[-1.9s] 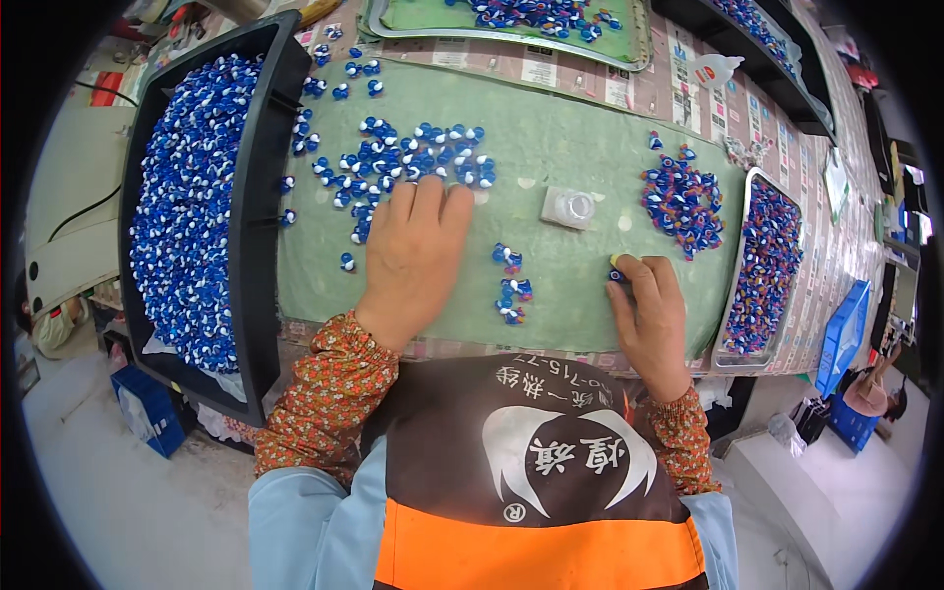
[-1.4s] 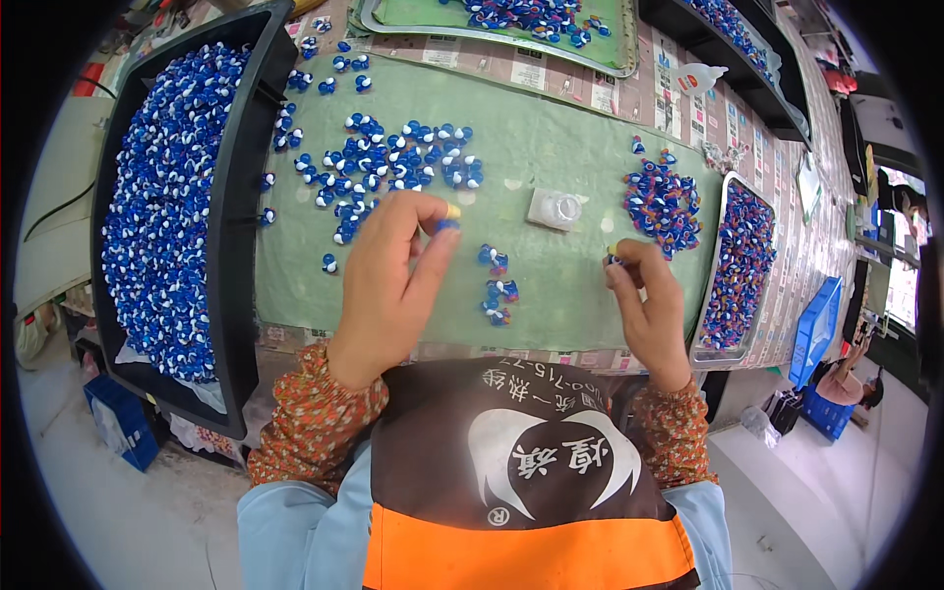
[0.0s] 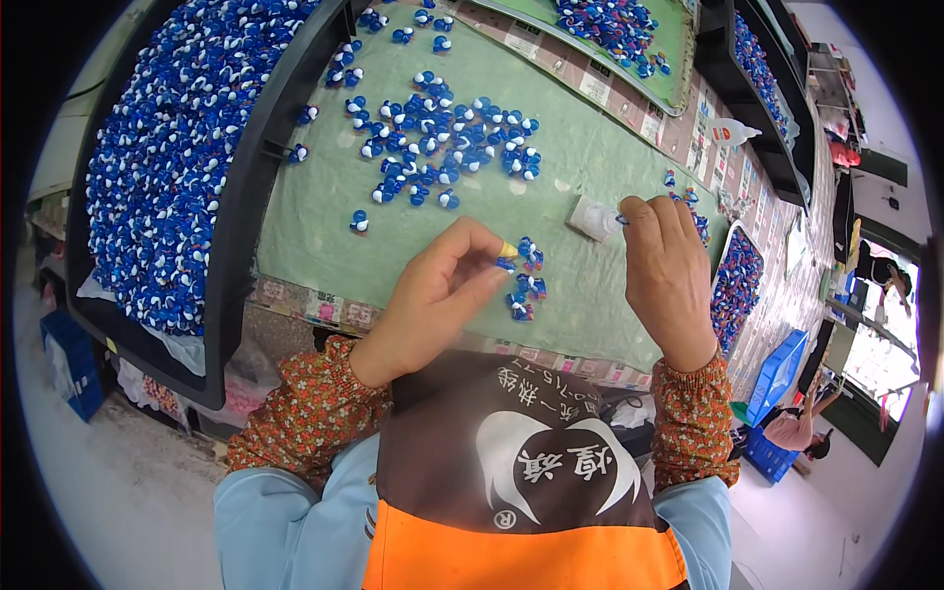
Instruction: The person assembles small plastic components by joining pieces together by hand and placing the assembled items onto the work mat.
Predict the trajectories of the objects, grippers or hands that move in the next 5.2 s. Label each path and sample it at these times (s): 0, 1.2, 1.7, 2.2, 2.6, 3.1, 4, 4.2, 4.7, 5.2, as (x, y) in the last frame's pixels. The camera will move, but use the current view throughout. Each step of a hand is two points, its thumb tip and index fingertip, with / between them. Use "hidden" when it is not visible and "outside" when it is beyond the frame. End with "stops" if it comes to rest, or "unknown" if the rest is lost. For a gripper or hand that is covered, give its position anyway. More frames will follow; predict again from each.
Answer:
blue and white plastic piece: (506, 264) (522, 286) (522, 305) (518, 310) (515, 310) (512, 309) (490, 279) stops
blue and red plastic piece: (622, 220) (545, 294) (537, 311) (530, 313) (529, 312) (528, 313) (503, 285) stops
blue and red plastic piece: hidden hidden hidden hidden hidden hidden hidden (642, 269) (629, 273) (642, 246)
left hand: (502, 276)/(501, 260) (508, 284)/(513, 274) (509, 311)/(512, 289) (509, 319)/(508, 296) (506, 317)/(507, 295) (498, 313)/(502, 293) (413, 227)/(416, 210) (409, 207)/(414, 193) (449, 216)/(455, 197) (454, 222)/(451, 201)
right hand: (637, 230)/(629, 205) (551, 307)/(566, 279) (540, 319)/(555, 315) (529, 324)/(550, 316) (528, 324)/(548, 316) (531, 326)/(550, 316) (654, 253)/(664, 244) (642, 275)/(652, 263) (628, 284)/(637, 268) (647, 259)/(654, 240)

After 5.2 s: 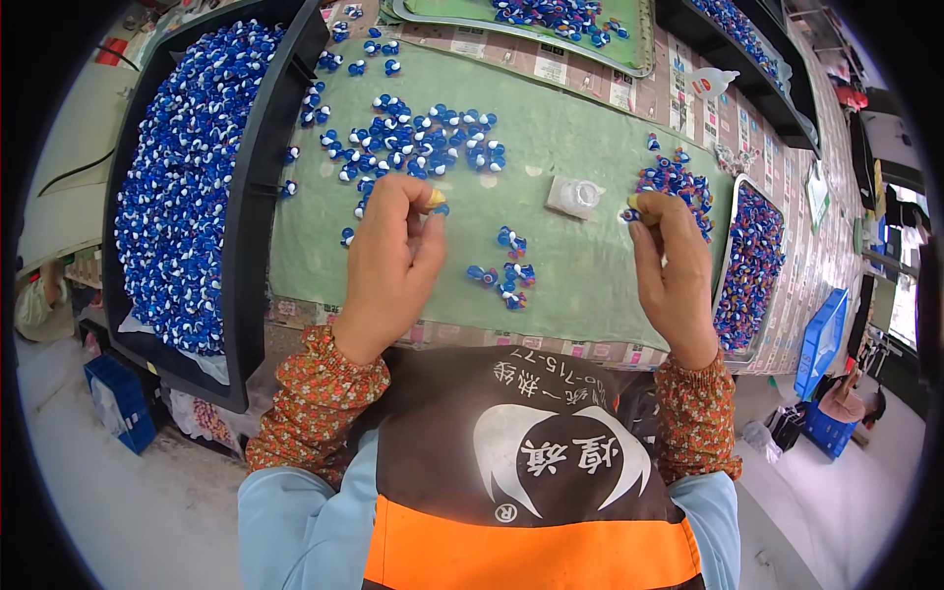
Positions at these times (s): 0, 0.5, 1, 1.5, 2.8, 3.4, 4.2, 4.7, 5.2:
blue and white plastic piece: (440, 209) (440, 218) (441, 228) (442, 239) (506, 287) (501, 307) (504, 303) (460, 261) (454, 267)
blue and red plastic piece: (630, 215) (602, 191) (616, 188) (609, 206) (535, 291) (527, 310) (530, 304) (480, 255) (466, 274)
left hand: (435, 225)/(428, 206) (437, 249)/(443, 223) (434, 254)/(433, 228) (435, 239)/(456, 223) (490, 295)/(492, 279) (488, 318)/(486, 299) (486, 311)/(488, 288) (430, 276)/(425, 259) (403, 203)/(403, 190)
right hand: (639, 228)/(641, 207) (621, 205)/(608, 177) (629, 197)/(623, 176) (618, 220)/(617, 194) (528, 306)/(537, 288) (524, 320)/(532, 311) (533, 315)/(541, 304) (658, 205)/(661, 194) (632, 247)/(640, 253)

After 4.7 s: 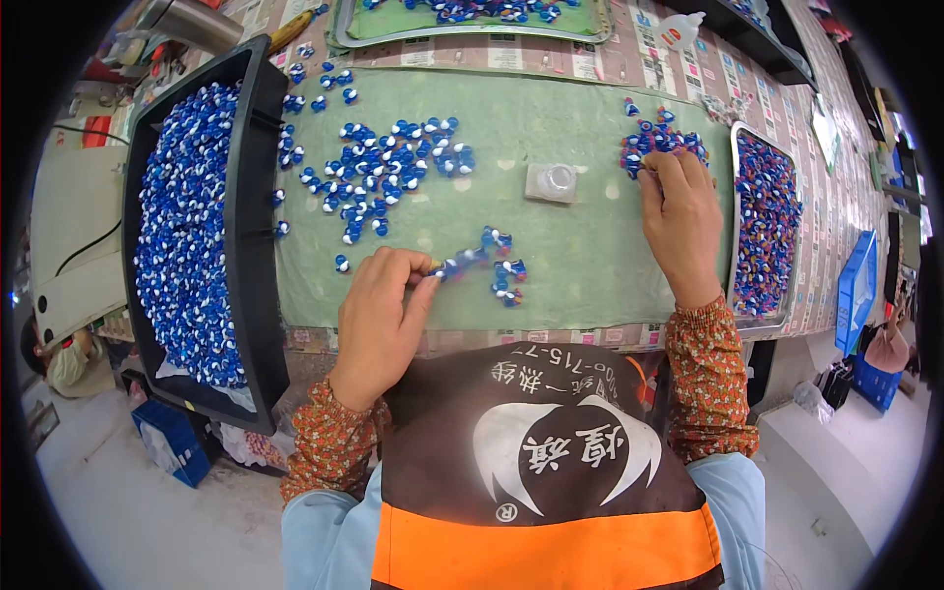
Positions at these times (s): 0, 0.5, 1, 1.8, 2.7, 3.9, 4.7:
blue and red plastic piece: (466, 260) (456, 281) (456, 281) (456, 281) hidden hidden hidden
blue and white plastic piece: hidden hidden hidden (424, 236) (457, 265) (486, 297) (489, 301)
blue and red plastic piece: hidden (628, 234) (625, 225) (609, 178) (589, 168) (505, 297) (504, 299)
left hand: (429, 286)/(422, 270) (387, 223)/(384, 210) (408, 187)/(411, 171) (417, 243)/(422, 214) (449, 276)/(452, 261) (477, 305)/(474, 282) (488, 312)/(482, 291)
right hand: (652, 174)/(653, 162) (636, 223)/(645, 227) (637, 242)/(639, 213) (618, 185)/(612, 162) (599, 177)/(587, 156) (514, 308)/(518, 296) (512, 308)/(512, 302)

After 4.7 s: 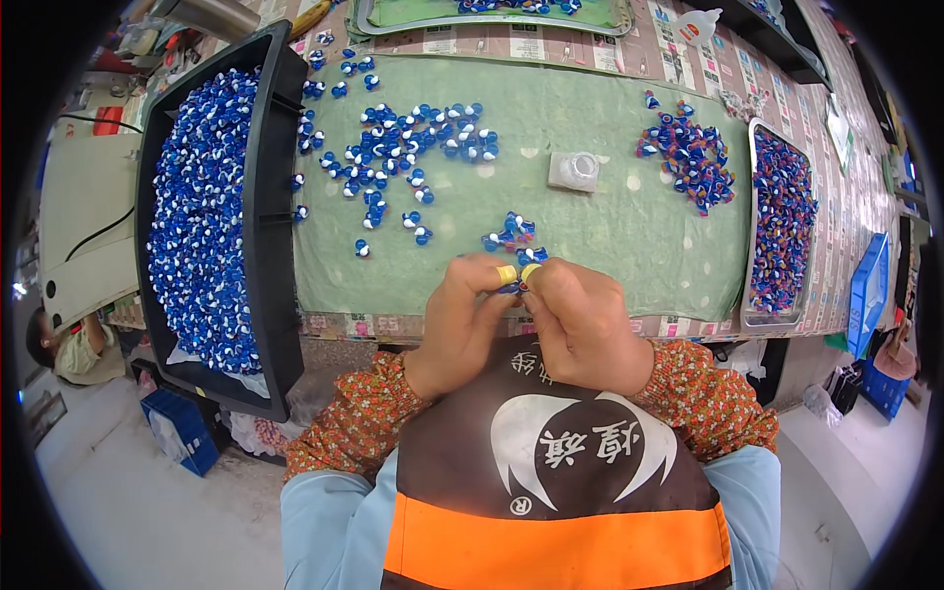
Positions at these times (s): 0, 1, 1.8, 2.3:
blue and white plastic piece: (509, 289) (474, 272) stops
blue and red plastic piece: (524, 288) (482, 260) (482, 260) hidden
left hand: (507, 299)/(502, 279) (451, 262)/(447, 244) (488, 170)/(491, 153) (494, 173)/(500, 151)
right hand: (532, 296)/(533, 289) (652, 164)/(644, 152) (654, 199)/(662, 181) (642, 183)/(647, 169)

